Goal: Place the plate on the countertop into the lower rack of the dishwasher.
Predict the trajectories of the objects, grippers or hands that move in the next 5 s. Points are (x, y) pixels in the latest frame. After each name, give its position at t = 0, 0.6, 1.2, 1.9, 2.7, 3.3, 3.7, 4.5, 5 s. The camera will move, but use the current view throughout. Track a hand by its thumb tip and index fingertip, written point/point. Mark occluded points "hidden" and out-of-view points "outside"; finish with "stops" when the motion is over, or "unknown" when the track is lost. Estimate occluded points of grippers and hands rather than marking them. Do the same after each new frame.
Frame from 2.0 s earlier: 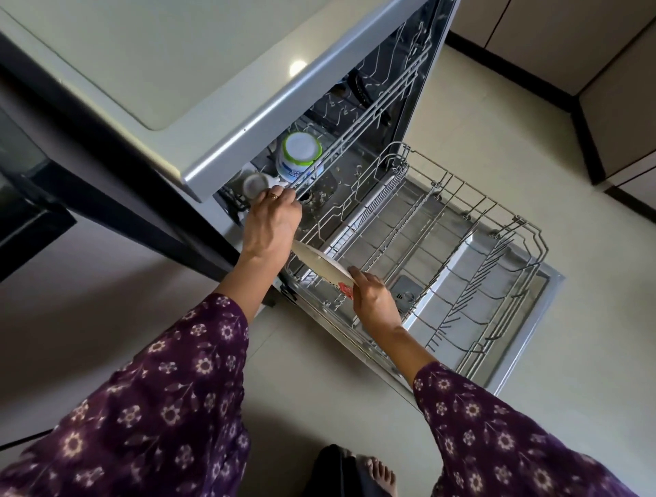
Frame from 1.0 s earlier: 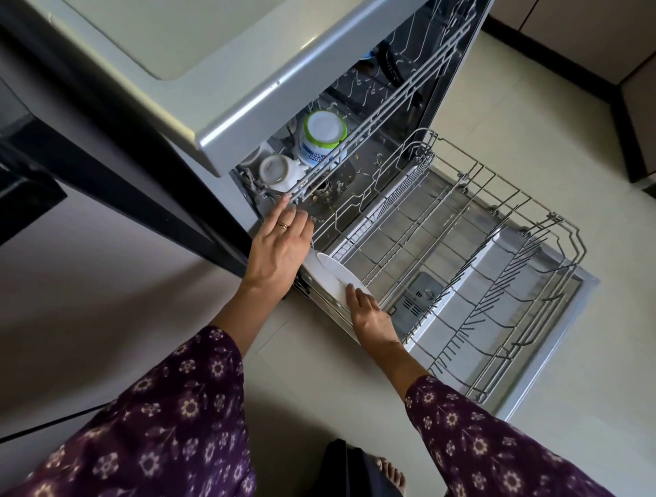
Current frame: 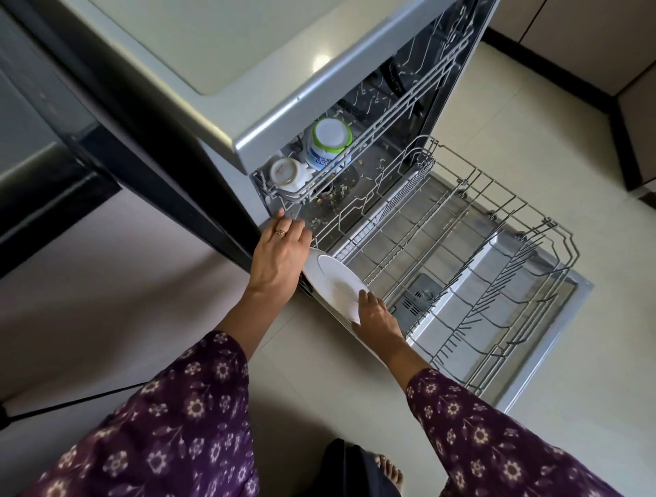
white plate: (336, 286) (339, 272) (347, 266) (343, 270) hidden hidden hidden hidden hidden
left hand: (293, 241)/(301, 234) (291, 248)/(303, 243) (303, 259)/(312, 250) (284, 259)/(297, 252) outside unknown
right hand: (357, 322)/(365, 291) (376, 311)/(370, 282) (379, 304)/(377, 277) (365, 305)/(373, 277) (144, 407)/(182, 370) unknown

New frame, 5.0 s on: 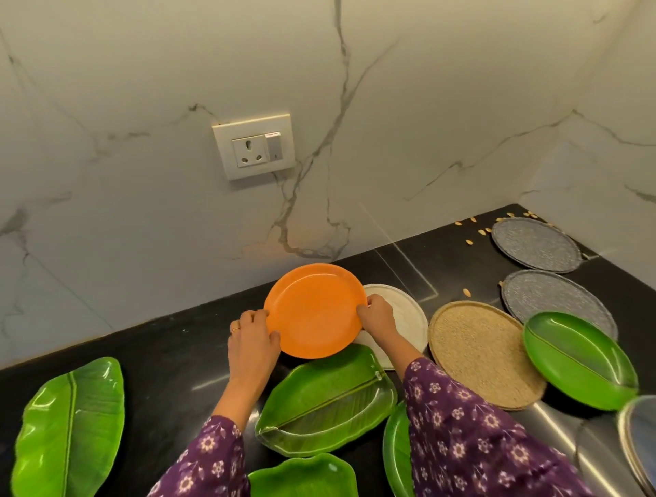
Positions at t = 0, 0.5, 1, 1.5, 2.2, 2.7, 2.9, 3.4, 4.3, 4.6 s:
orange plate: (316, 310) (552, 377) hidden hidden hidden outside outside outside outside outside
left hand: (272, 329)/(265, 311) (450, 362)/(446, 337) outside unknown
right hand: (361, 309)/(360, 309) (646, 400)/(636, 394) unknown

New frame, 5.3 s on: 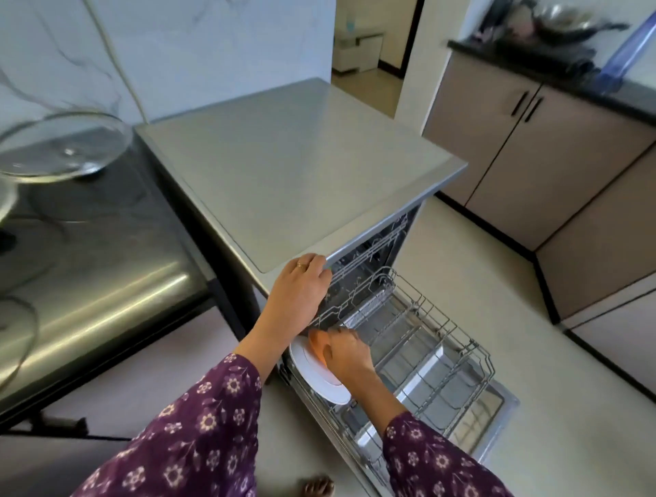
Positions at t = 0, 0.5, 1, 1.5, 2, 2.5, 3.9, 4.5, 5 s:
cream plate: hidden hidden hidden hidden hidden hidden (386, 305) (374, 317) (341, 329)
left hand: (307, 298)/(317, 284) outside unknown
right hand: (328, 342)/(327, 337) (79, 359)/(98, 347) unknown

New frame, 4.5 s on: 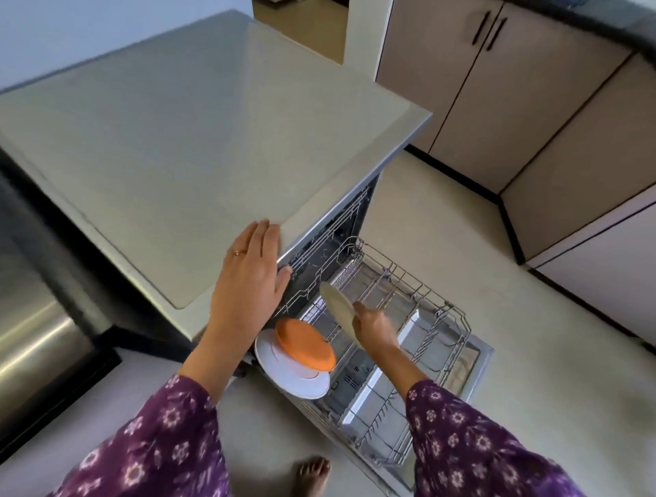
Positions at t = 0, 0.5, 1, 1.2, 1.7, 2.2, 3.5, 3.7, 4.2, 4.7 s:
cream plate: (341, 312) (310, 321) (313, 323) (321, 330) (315, 328) (322, 332) stops
left hand: (287, 270)/(272, 231) (278, 272)/(281, 234) (275, 264)/(283, 231) (272, 263)/(281, 232) (274, 272)/(282, 236) (183, 391)/(176, 333) unknown
right hand: (360, 314)/(354, 306) (323, 343)/(318, 325) (318, 328)/(318, 319) (316, 331)/(315, 323) (316, 339)/(318, 335) (242, 400)/(250, 402) unknown

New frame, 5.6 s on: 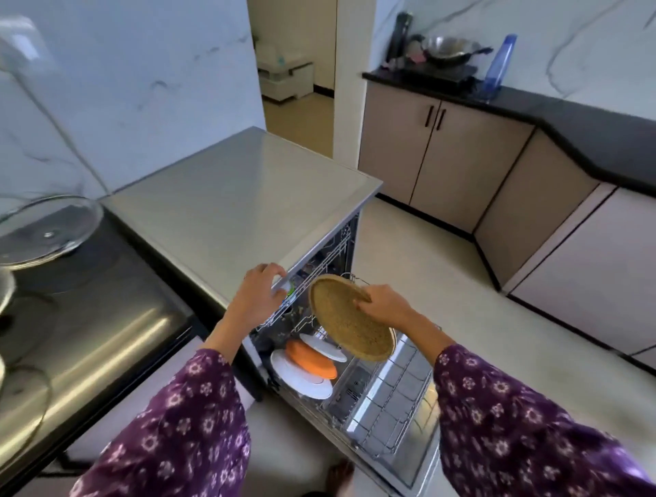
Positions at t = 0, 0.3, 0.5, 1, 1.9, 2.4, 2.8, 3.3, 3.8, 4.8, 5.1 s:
tan speckled plate: (352, 317) (345, 309) (327, 309) (325, 320) (319, 328) hidden hidden hidden hidden hidden hidden
small round green plate: outside outside outside outside outside outside outside outside outside outside (53, 368)
left hand: (281, 291)/(282, 277) (292, 280)/(289, 252) (296, 274)/(299, 249) (295, 271)/(295, 250) (295, 271)/(295, 252) (259, 321)/(258, 296) outside unknown
right hand: (356, 300)/(355, 307) (350, 302)/(347, 305) (336, 307)/(329, 304) (335, 322)/(330, 317) (330, 344)/(329, 333) (286, 336)/(289, 337) outside/(6, 416) outside outside outside (97, 323)/(97, 323)

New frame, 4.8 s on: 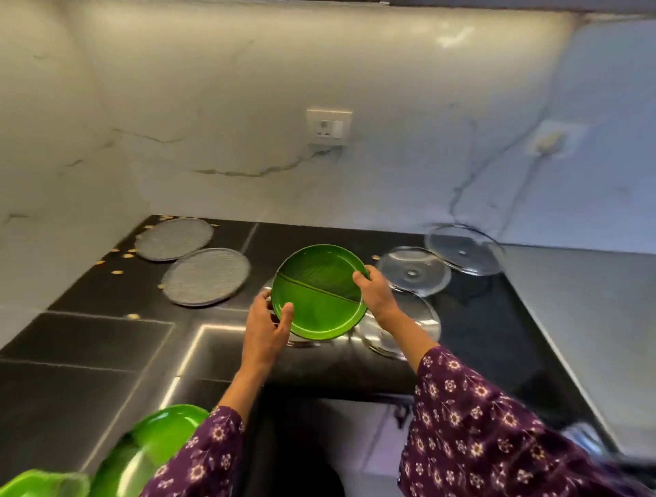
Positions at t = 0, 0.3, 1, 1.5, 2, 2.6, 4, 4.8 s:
small round green plate: (320, 291) (524, 374) outside outside outside outside hidden hidden
left hand: (290, 305)/(274, 293) (490, 376)/(479, 358) outside outside outside outside (366, 438)/(358, 405) (214, 342)/(208, 331)
right hand: (354, 275)/(351, 277) (580, 373)/(569, 369) outside outside outside outside (481, 391)/(479, 390) (233, 275)/(236, 280)

